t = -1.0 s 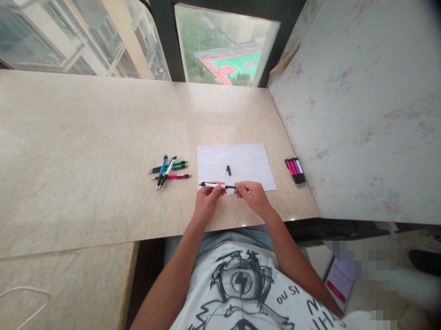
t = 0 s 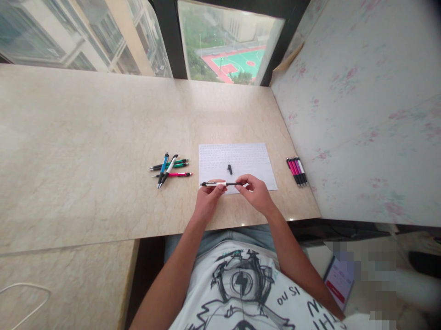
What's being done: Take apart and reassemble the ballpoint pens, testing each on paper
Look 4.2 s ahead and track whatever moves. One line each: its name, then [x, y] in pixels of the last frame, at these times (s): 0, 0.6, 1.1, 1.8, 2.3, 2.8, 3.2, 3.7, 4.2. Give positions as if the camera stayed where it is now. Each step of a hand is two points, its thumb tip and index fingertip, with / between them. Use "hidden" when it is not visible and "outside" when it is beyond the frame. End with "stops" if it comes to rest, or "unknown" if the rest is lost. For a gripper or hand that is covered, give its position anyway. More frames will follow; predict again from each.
black pen tip section: [232, 184] [231, 183] [237, 181] [236, 167] [232, 169] stops
left hand: [223, 186]/[223, 183] [221, 185]/[222, 182] [215, 183]/[216, 180] [214, 182]/[215, 179] [217, 182]/[218, 181] stops
right hand: [236, 186]/[236, 183] [236, 182]/[235, 185] [244, 183]/[241, 181] [239, 171]/[234, 167] [241, 173]/[234, 177] [240, 185]/[236, 185] [240, 183]/[237, 183] [236, 197]/[235, 199] [239, 167]/[237, 170]

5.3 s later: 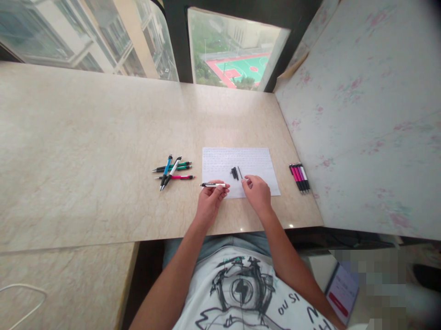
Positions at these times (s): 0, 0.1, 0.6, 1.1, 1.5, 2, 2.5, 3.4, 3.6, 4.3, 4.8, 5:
white pen barrel with black clip: [214, 185] [214, 185] [222, 186] [217, 188] [215, 187] [214, 186] [214, 186] [225, 187] [232, 186] [228, 183] [230, 184] [246, 176]
left hand: [223, 186]/[222, 184] [223, 186]/[222, 185] [230, 190]/[228, 187] [228, 190]/[226, 189] [226, 189]/[224, 189] [224, 189]/[224, 189] [224, 189]/[224, 188] [234, 190]/[232, 188] [235, 190]/[234, 190] [233, 189]/[232, 188] [228, 187]/[226, 184] [226, 190]/[226, 186]
right hand: [246, 181]/[244, 179] [246, 181]/[244, 180] [234, 186]/[230, 189] [247, 181]/[245, 181] [243, 174]/[239, 170] [245, 173]/[241, 168] [242, 172]/[238, 172] [233, 187]/[230, 187] [236, 187]/[234, 188] [238, 190]/[238, 188] [236, 194]/[234, 191] [248, 185]/[246, 184]

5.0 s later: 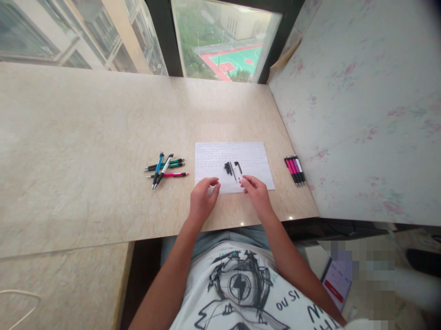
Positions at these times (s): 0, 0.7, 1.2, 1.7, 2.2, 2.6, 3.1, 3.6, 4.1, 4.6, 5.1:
white pen barrel with black clip: [239, 171] [246, 167] [241, 170] [238, 169] [238, 169] [238, 169] [238, 169] [238, 169] [239, 169] [226, 182] [209, 181]
left hand: [219, 186]/[220, 182] [219, 189]/[222, 186] [219, 189]/[222, 186] [216, 189]/[220, 186] [227, 196]/[229, 200] [229, 198]/[232, 198] [228, 197]/[232, 199] [227, 196]/[230, 196] [223, 196]/[228, 193] [225, 191]/[226, 190] [213, 182]/[215, 182]
right hand: [242, 180]/[239, 179] [246, 174]/[244, 173] [244, 174]/[242, 172] [245, 174]/[242, 175] [234, 194]/[235, 204] [233, 196]/[233, 205] [234, 194]/[233, 203] [235, 193]/[233, 202] [240, 175]/[243, 174] [233, 190]/[234, 194] [239, 171]/[237, 168]

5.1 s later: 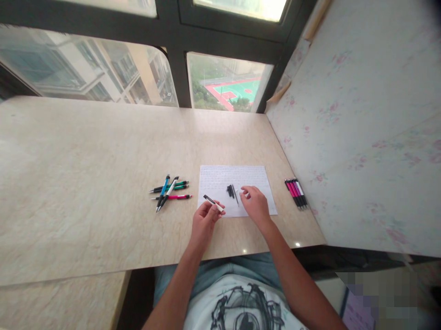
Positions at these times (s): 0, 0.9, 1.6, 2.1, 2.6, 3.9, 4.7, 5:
thin ink refill: [235, 194] [235, 194] [235, 194] [235, 194] [235, 194] [242, 190] [237, 205] [234, 213]
right hand: [243, 194]/[240, 190] [233, 201]/[231, 202] [230, 212]/[227, 213] [230, 212]/[226, 214] [230, 211]/[229, 209] [246, 200]/[244, 201] [249, 211]/[246, 213] [248, 219]/[245, 221]

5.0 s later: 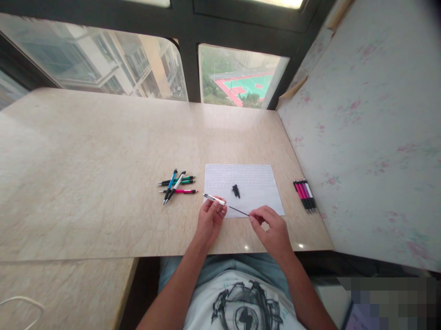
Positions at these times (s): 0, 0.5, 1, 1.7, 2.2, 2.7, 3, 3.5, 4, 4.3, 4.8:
right hand: [253, 218]/[250, 220] [245, 213]/[240, 210] [242, 211]/[237, 206] [242, 194]/[238, 186] [240, 194]/[237, 189] [250, 206]/[252, 208] [250, 212]/[252, 214] [243, 212]/[244, 214] [240, 211]/[239, 209] [244, 204]/[240, 190] [237, 199]/[233, 187]

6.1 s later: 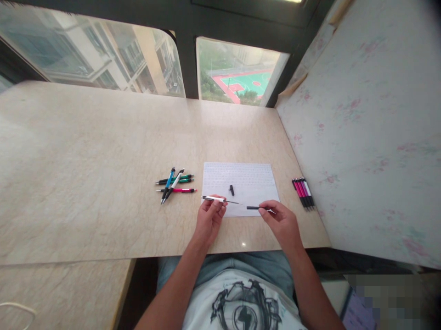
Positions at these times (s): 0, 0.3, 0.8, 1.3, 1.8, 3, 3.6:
black pen tip section: [254, 208] [245, 204] [236, 205] [239, 207] [236, 206] stops
right hand: [260, 210]/[259, 209] [252, 209]/[251, 207] [243, 209]/[240, 208] [245, 206]/[245, 216] [243, 206]/[242, 214] [241, 206]/[241, 216] [242, 205]/[243, 219]

